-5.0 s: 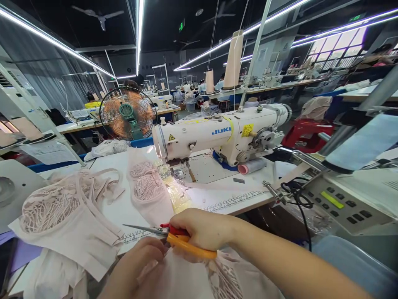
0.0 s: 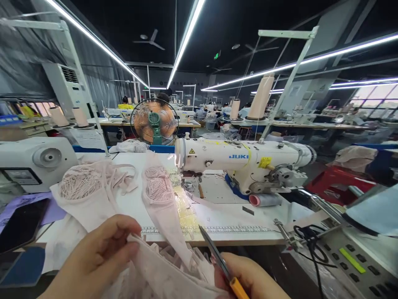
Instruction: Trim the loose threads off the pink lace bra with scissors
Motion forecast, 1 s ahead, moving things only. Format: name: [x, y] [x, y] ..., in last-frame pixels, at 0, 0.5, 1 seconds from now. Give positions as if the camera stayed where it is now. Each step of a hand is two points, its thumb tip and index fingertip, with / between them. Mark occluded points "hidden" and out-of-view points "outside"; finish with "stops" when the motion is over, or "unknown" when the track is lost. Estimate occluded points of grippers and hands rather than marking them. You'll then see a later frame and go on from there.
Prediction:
orange and red handled scissors: [224, 267] [221, 253] [219, 242]
pink lace bra: [168, 276] outside [200, 278]
left hand: [137, 242]/[135, 234] [172, 277]/[176, 254] [194, 260]/[197, 240]

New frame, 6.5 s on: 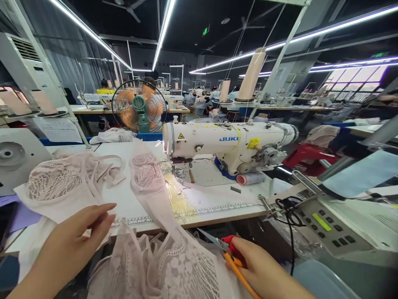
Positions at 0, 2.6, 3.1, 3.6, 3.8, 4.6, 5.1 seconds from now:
orange and red handled scissors: [228, 252] [136, 231] [171, 206] [146, 208] [136, 208] [132, 200] [128, 203]
pink lace bra: [177, 270] [134, 215] [165, 241] [161, 241] [159, 241] [157, 242] [156, 243]
right hand: [230, 260]/[235, 263] [137, 239]/[138, 240] [174, 219]/[185, 209] [157, 219]/[163, 210] [147, 220]/[153, 210] [143, 215]/[149, 204] [137, 217]/[147, 206]

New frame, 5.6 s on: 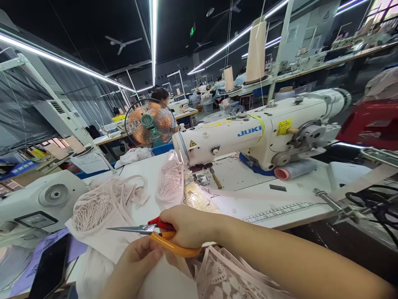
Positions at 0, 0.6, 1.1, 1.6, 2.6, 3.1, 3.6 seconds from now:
orange and red handled scissors: [153, 233] [154, 235] [189, 237] [185, 267] [189, 240] [197, 252] [269, 222]
pink lace bra: [193, 277] [188, 278] [163, 277] [165, 282] [167, 277] [183, 287] [223, 283]
left hand: [161, 250]/[159, 257] [162, 251]/[167, 259] [156, 246]/[153, 259] [154, 246]/[153, 260] [154, 250]/[154, 253] unknown
right hand: [165, 247]/[172, 235] [166, 255]/[170, 239] [180, 269]/[186, 263] [182, 298]/outside [185, 269]/[199, 267] [205, 276]/[211, 268] [260, 233]/[274, 241]

